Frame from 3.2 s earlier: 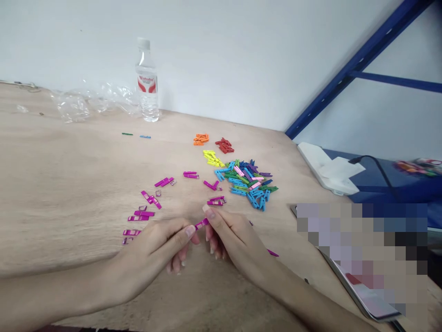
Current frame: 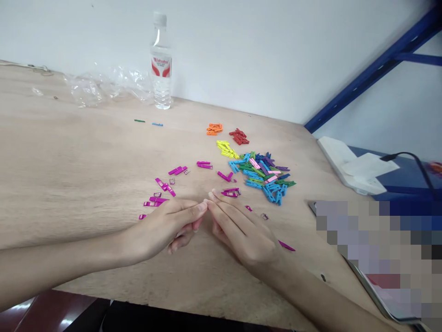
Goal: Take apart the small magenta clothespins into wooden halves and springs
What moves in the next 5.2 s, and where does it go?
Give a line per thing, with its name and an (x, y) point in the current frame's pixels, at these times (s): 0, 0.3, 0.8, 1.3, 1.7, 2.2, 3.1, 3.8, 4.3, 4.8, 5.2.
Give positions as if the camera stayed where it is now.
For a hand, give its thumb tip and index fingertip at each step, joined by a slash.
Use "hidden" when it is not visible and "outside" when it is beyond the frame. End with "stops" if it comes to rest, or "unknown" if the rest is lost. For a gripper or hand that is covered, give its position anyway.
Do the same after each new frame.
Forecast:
small magenta wooden clothespin: hidden hidden hidden (206, 208) (206, 217) (206, 214) (205, 212) (208, 210) (208, 211) (207, 214) (208, 217)
left hand: (208, 203)/(195, 227) (208, 203)/(196, 229) (206, 203)/(196, 228) (204, 202)/(201, 210) (201, 203)/(208, 208) (205, 213)/(209, 207) (198, 209)/(208, 201) (203, 217)/(211, 197) (203, 217)/(213, 196) (205, 220)/(214, 202) (207, 222)/(219, 200)
right hand: (215, 216)/(207, 203) (215, 218)/(205, 205) (212, 220)/(203, 210) (214, 210)/(206, 212) (214, 214)/(206, 229) (215, 218)/(210, 235) (210, 213)/(201, 222) (212, 208)/(211, 227) (212, 208)/(215, 231) (212, 212)/(213, 231) (212, 214)/(207, 232)

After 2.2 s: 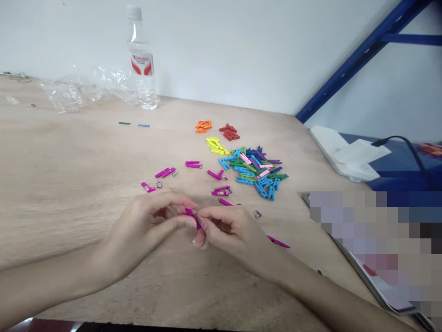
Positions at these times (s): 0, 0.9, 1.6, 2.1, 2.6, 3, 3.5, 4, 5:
left hand: (191, 216)/(196, 209) (185, 213)/(195, 204) (191, 220)/(198, 199) (190, 220)/(200, 198) (192, 225)/(200, 204) (192, 227)/(204, 202) (189, 223)/(200, 198) (184, 214)/(193, 208) (187, 216)/(190, 216)
right hand: (203, 221)/(199, 239) (198, 216)/(190, 226) (200, 211)/(199, 230) (199, 211)/(204, 234) (200, 215)/(201, 235) (200, 217)/(195, 236) (204, 218)/(198, 230) (207, 218)/(195, 216) (201, 217)/(191, 215)

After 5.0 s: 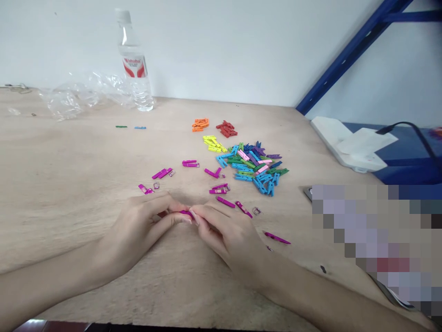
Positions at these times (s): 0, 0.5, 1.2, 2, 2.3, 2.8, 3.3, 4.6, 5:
small magenta wooden clothespin: (187, 214) (188, 215) (190, 210) (193, 211) (188, 216) (188, 212) (185, 214) (188, 216) (195, 229)
left hand: (183, 216)/(187, 216) (180, 216)/(178, 220) (175, 213)/(181, 214) (177, 214)/(182, 215) (172, 217)/(181, 219) (182, 215)/(188, 210) (180, 216)/(185, 220) (176, 207)/(173, 225) (174, 216)/(171, 230)
right hand: (197, 216)/(188, 215) (198, 216)/(188, 218) (201, 213)/(186, 206) (200, 214)/(189, 206) (192, 220)/(182, 211) (195, 208)/(190, 204) (191, 211)/(188, 210) (193, 217)/(192, 220) (195, 217)/(190, 233)

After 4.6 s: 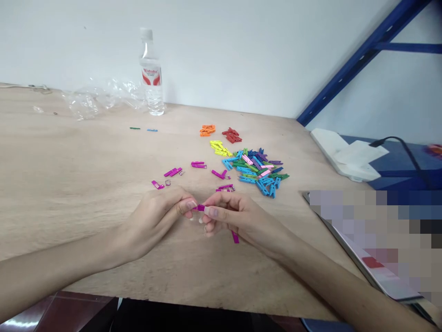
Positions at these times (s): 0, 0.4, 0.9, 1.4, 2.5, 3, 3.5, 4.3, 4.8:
small magenta wooden clothespin: (201, 208) (207, 219) (209, 240) (207, 243) (202, 240) (199, 216) (198, 219) (198, 215) (196, 220)
left hand: (189, 200)/(186, 216) (188, 207)/(185, 220) (186, 233)/(185, 240) (186, 239)/(186, 249) (191, 232)/(194, 240) (193, 217)/(196, 218) (190, 216)/(188, 230) (195, 215)/(191, 226) (192, 225)/(188, 225)
right hand: (206, 209)/(205, 211) (209, 207)/(202, 223) (207, 232)/(210, 251) (207, 234)/(207, 253) (203, 235)/(215, 248) (210, 215)/(201, 221) (209, 217)/(208, 231) (205, 210)/(210, 226) (205, 212)/(216, 227)

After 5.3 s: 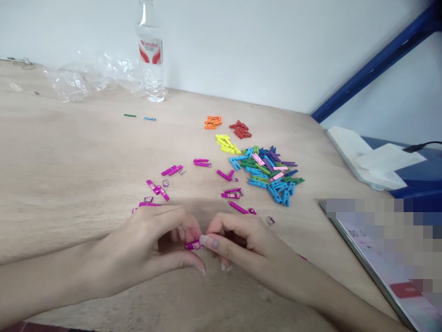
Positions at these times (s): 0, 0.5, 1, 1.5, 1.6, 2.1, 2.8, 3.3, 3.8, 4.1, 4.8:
small magenta wooden clothespin: (193, 245) (201, 231) (200, 234) (204, 232) (205, 228) (204, 222) (206, 220) (209, 221) (204, 229) (201, 224) (203, 219)
left hand: (201, 259)/(192, 245) (197, 234)/(195, 242) (201, 245)/(197, 253) (196, 239)/(197, 261) (196, 234)/(196, 256) (198, 227)/(195, 251) (194, 232)/(189, 255) (199, 226)/(189, 252) (199, 232)/(195, 253) (195, 232)/(189, 250) (186, 226)/(186, 247)
right hand: (204, 233)/(213, 254) (214, 233)/(211, 226) (215, 231)/(198, 228) (212, 229)/(208, 234) (213, 228)/(209, 235) (212, 223)/(209, 226) (208, 224)/(209, 227) (210, 227)/(219, 232) (209, 217)/(212, 241) (206, 218)/(209, 245) (203, 223)/(205, 240)

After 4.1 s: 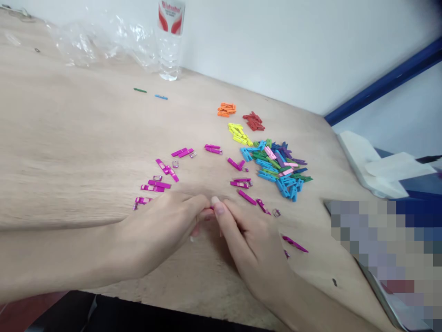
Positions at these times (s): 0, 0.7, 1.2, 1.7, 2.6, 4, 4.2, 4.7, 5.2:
left hand: (206, 214)/(198, 231) (196, 208)/(196, 227) (203, 207)/(209, 226) (199, 209)/(205, 222) (209, 212)/(191, 233) (202, 202)/(209, 223) (205, 202)/(207, 226) (199, 206)/(207, 226) (206, 201)/(207, 223)
right hand: (219, 202)/(219, 228) (216, 206)/(214, 223) (216, 202)/(219, 228) (218, 202)/(217, 223) (229, 208)/(211, 208) (226, 205)/(218, 207) (223, 206)/(217, 209) (216, 207)/(213, 213) (216, 205)/(210, 209)

